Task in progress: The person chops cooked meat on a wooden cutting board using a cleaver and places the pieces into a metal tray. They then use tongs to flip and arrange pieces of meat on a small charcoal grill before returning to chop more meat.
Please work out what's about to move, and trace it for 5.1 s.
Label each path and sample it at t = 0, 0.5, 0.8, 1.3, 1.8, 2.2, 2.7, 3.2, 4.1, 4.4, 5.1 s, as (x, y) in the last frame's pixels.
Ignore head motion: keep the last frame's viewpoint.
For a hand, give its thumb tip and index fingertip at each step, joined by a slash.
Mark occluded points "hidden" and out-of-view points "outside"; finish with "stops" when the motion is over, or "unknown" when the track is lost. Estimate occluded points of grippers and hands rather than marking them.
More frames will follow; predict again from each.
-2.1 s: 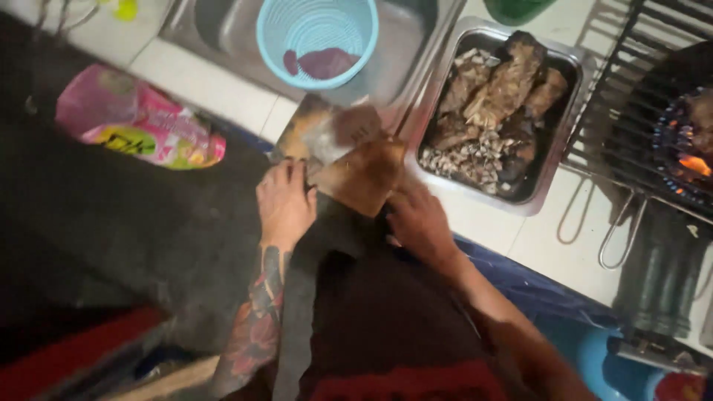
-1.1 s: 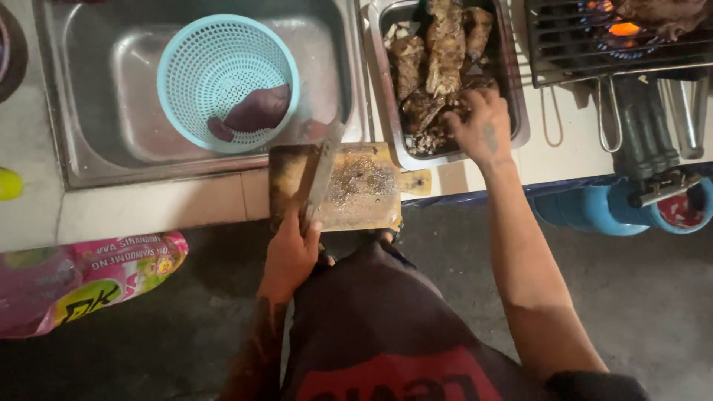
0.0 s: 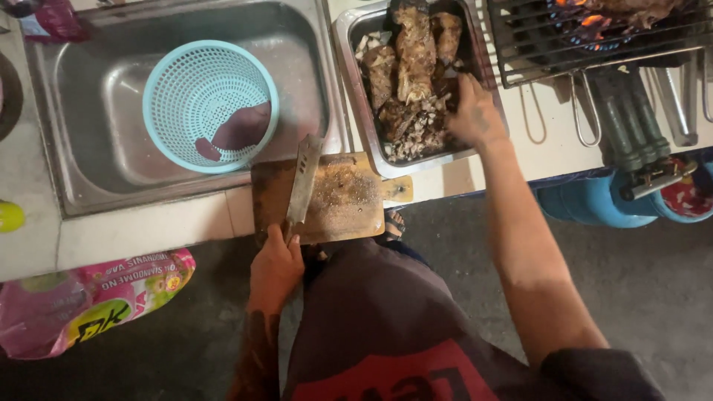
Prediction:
metal cleaver: (303, 182) (304, 182) (305, 181) (306, 182) (304, 185) (286, 181) (297, 204) (311, 205) (329, 179) (319, 196) (306, 217)
large grilled meat chunk: (450, 91) (445, 91) (443, 92) (453, 89) (439, 108) (350, 178) (338, 186) (335, 195) (335, 189) (339, 191) (408, 176)
left hand: (297, 240)/(281, 230) (298, 239)/(288, 241) (300, 240)/(289, 241) (300, 241)/(290, 241) (302, 241)/(289, 239) (289, 246)/(274, 240) (294, 258)/(279, 245) (289, 259)/(279, 241) (304, 237)/(301, 226) (296, 254)/(293, 247) (286, 272)/(276, 266)
right hand: (449, 123)/(460, 80) (437, 115)/(453, 75) (431, 118)/(451, 80) (450, 115)/(463, 73) (438, 115)/(444, 95) (356, 143)/(324, 157) (333, 185)/(337, 182) (328, 213)/(338, 191) (327, 206)/(341, 189) (331, 206)/(342, 188) (386, 174)/(399, 156)

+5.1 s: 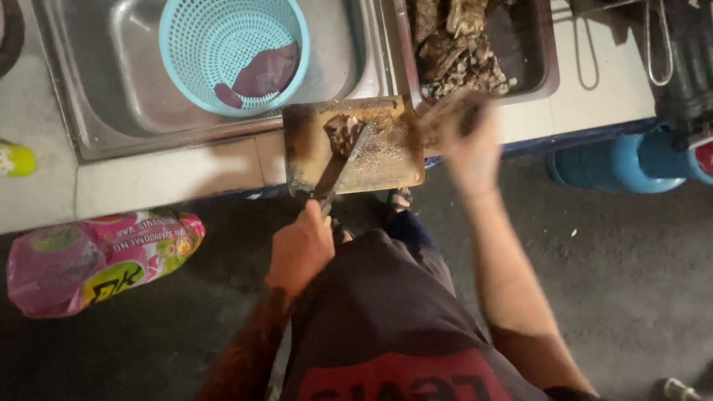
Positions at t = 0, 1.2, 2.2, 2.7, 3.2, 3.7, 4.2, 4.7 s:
metal cleaver: (349, 163) (312, 141) (352, 148) (368, 115) (353, 158) (304, 158) (297, 158) (298, 158)
large grilled meat chunk: (463, 116) (512, 51) stops
pale fatty portion of cooked meat: (343, 133) (343, 147) (366, 152) (352, 146) (346, 147) (346, 147) (339, 147) (339, 147)
narrow brown strip of cooked meat: hidden hidden hidden hidden (379, 124) (381, 124) (366, 119) (396, 121)
left hand: (328, 220)/(316, 214) (305, 199)/(291, 184) (345, 213)/(331, 199) (361, 170)/(353, 163) (334, 229)/(327, 221) (308, 219)/(296, 210) (303, 216)/(286, 208) (303, 217)/(287, 209)
right hand: (442, 112)/(458, 91) (346, 158)/(338, 133) (359, 163)/(368, 137) (362, 158)/(369, 139) (382, 140)/(385, 122) (350, 168)/(354, 140) (358, 147)/(355, 121) (338, 164)/(351, 139)

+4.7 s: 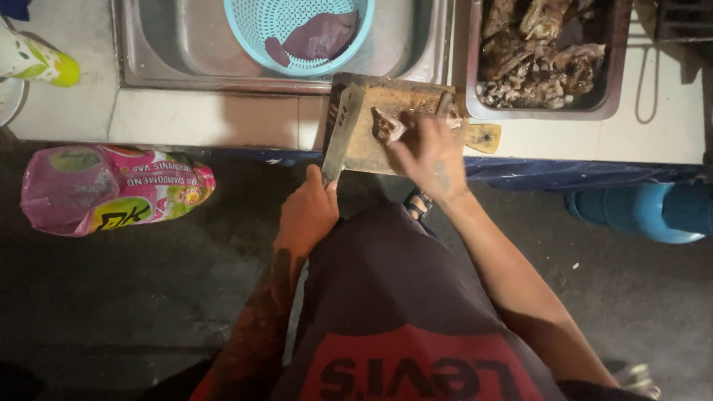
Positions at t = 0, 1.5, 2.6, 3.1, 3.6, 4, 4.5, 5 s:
metal cleaver: (343, 128) (393, 116) (376, 128) (402, 111) (380, 127) (382, 123) (389, 134) (398, 108)
pale fatty portion of cooked meat: (388, 126) (395, 132) (389, 129) (386, 127) (383, 126) (382, 126) (377, 126) (372, 127)
left hand: (336, 187)/(321, 176) (368, 176)/(370, 165) (358, 191)/(348, 178) (374, 169)/(376, 157) (364, 183)/(356, 169) (363, 187)/(350, 169) (368, 195)/(357, 186) (376, 171)/(374, 160)

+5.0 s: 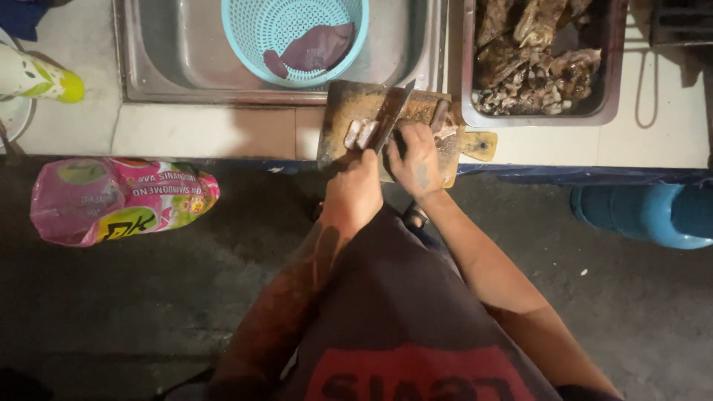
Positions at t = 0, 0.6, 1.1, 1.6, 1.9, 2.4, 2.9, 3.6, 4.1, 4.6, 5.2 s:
metal cleaver: (393, 116) (382, 144) (388, 131) (385, 123) (382, 128) (364, 118) (364, 94) (317, 144) (358, 143) (376, 139) (387, 130)
pale fatty portion of cooked meat: (369, 135) (370, 135) (370, 135) (365, 135) (369, 136) (388, 126) (385, 136) (354, 142) (378, 135) (386, 137) (378, 131)
left hand: (372, 179)/(371, 168) (363, 202)/(354, 191) (367, 191)/(363, 180) (373, 178)/(364, 169) (372, 182)/(360, 174) (355, 181)/(341, 167) (356, 153)/(335, 136) (320, 198)/(307, 193) (343, 200)/(335, 190) (359, 197)/(349, 188) (365, 191)/(359, 179)
right hand: (391, 142)/(396, 130) (394, 141)/(401, 131) (390, 140)/(399, 132) (392, 142)/(396, 134) (391, 147)/(399, 133) (404, 149)/(407, 136) (392, 152)/(392, 147) (364, 155)/(347, 140) (378, 153)/(386, 123) (383, 144)/(391, 139) (387, 144)/(391, 138)

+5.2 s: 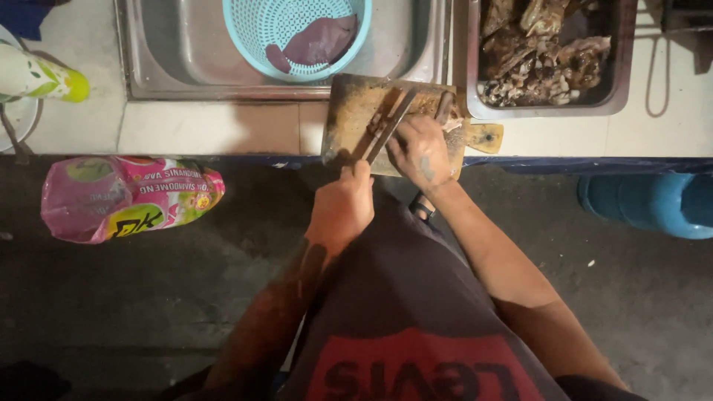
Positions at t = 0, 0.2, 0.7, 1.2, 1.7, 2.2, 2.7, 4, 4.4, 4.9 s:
metal cleaver: (391, 125) (398, 105) (402, 121) (402, 125) (409, 112) (410, 107) (412, 132) (421, 133) (410, 146) (406, 147)
left hand: (369, 186)/(363, 174) (374, 173)/(374, 157) (378, 181)/(375, 168) (382, 182)/(376, 171) (390, 176)/(380, 164) (394, 165)/(381, 156) (391, 192)/(380, 178) (396, 190)/(388, 179) (387, 198)/(382, 189) (383, 199)/(377, 192)
right hand: (390, 138)/(395, 132) (389, 138)/(395, 134) (394, 144)/(400, 141) (398, 143)/(408, 144) (401, 144)/(406, 138) (402, 149)/(411, 139) (421, 150)/(428, 147) (421, 141)/(426, 136) (420, 140)/(431, 122) (415, 145)/(422, 142)

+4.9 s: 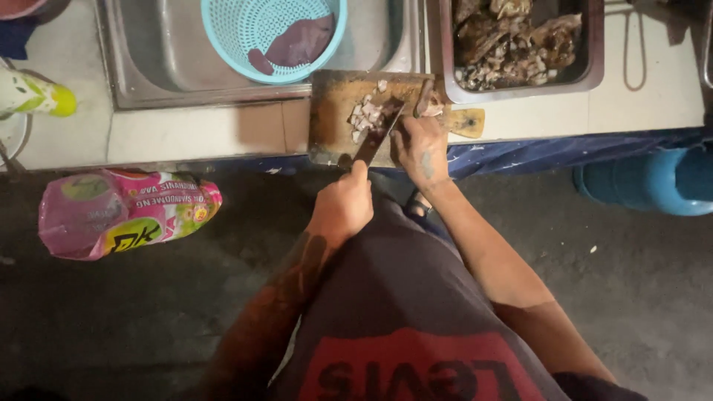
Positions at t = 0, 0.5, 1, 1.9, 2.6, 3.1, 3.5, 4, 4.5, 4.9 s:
metal cleaver: (385, 134) (382, 146) (374, 147) (325, 138) (352, 126) (484, 36) (536, 18) (458, 29) (341, 119) (341, 122)
pale fatty portion of cooked meat: (370, 116) (370, 118) (366, 116) (365, 121) (359, 112) (497, 36) (544, 41) (523, 51) stops
narrow brown strip of cooked meat: (427, 99) (427, 99) (427, 99) (427, 99) (427, 99) (427, 99) (427, 99) (427, 99) (426, 94) (391, 91)
left hand: (367, 187)/(361, 181) (364, 197)/(355, 180) (355, 198)/(345, 187) (325, 181)/(321, 186) (344, 168)/(347, 165) (462, 97)/(451, 99) (504, 69)/(487, 75) (435, 87)/(417, 92) (339, 172)/(326, 170) (337, 176)/(325, 171)
right hand: (397, 134)/(403, 130) (401, 131)/(403, 128) (404, 129)/(406, 127) (349, 144)/(363, 92) (368, 135)/(368, 92) (486, 64)/(512, 14) (531, 41)/(547, 20) (554, 50)/(552, 42) (420, 120)/(424, 99) (388, 105)/(386, 103)

